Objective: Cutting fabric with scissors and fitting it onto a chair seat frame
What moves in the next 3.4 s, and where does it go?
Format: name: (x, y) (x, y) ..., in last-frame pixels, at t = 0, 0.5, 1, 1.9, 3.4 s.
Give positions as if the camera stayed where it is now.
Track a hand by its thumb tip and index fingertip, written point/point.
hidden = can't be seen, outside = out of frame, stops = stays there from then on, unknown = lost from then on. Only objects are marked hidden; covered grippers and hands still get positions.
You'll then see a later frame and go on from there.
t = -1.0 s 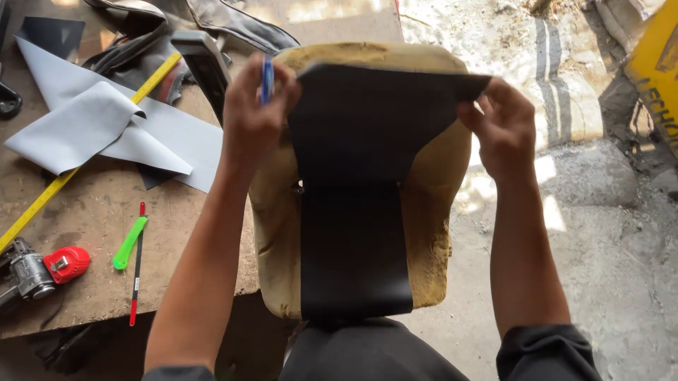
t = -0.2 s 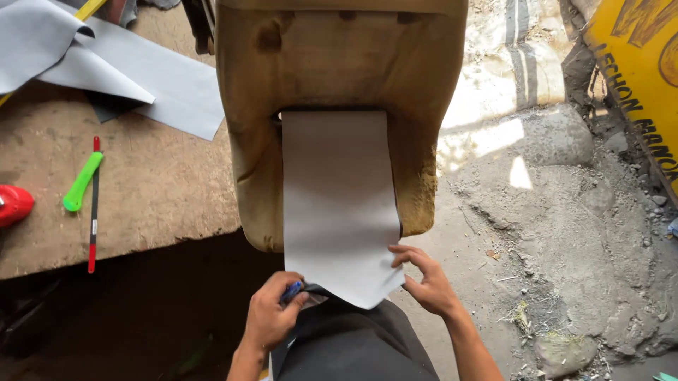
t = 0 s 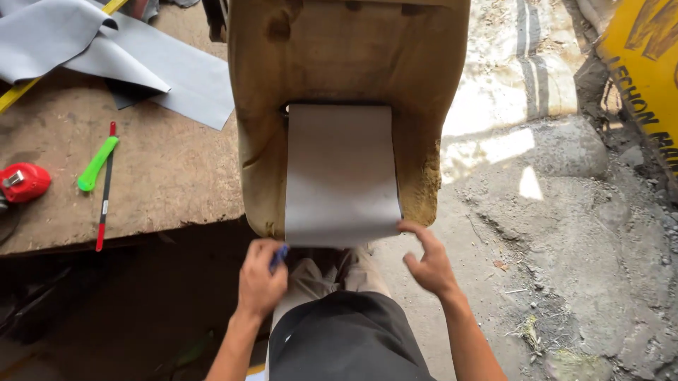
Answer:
black and grey vinyl fabric panel: (342, 178) (344, 178) (347, 176) (342, 183) (345, 163)
blue pen: (278, 257) (323, 125) (320, 114) hidden hidden
left hand: (277, 265)/(286, 247) (313, 134)/(318, 109) (314, 117)/(312, 114) (301, 122)/(293, 123) (289, 118)/(294, 113)
right hand: (412, 257)/(398, 224) (348, 132)/(354, 110) (347, 109)/(352, 99) (375, 125)/(379, 127) (403, 113)/(401, 108)

